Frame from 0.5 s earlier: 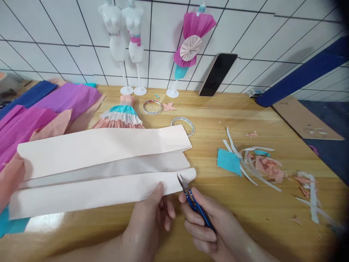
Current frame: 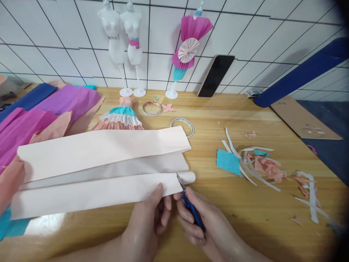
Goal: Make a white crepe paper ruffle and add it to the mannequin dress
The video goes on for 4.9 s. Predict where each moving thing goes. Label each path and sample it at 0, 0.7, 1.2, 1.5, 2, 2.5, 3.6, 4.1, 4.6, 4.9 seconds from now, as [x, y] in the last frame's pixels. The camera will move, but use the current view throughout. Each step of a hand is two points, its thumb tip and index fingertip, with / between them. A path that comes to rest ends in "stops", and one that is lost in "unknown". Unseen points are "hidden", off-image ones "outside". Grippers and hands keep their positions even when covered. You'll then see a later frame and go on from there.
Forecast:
blue thread snips: [190, 203] [186, 198] [186, 198] [186, 198] [189, 200] [188, 200] [189, 194] [187, 192] stops
left hand: [164, 182]/[167, 205] [163, 181]/[168, 209] [162, 180]/[169, 210] [161, 181]/[170, 210] [162, 183]/[169, 210] [162, 183]/[170, 209] [164, 182]/[170, 207] [165, 183]/[169, 210] stops
right hand: [187, 186]/[179, 200] [185, 183]/[182, 205] [185, 181]/[184, 207] [184, 181]/[183, 209] [186, 182]/[185, 211] [187, 182]/[186, 211] [187, 179]/[188, 206] [185, 176]/[183, 197] stops

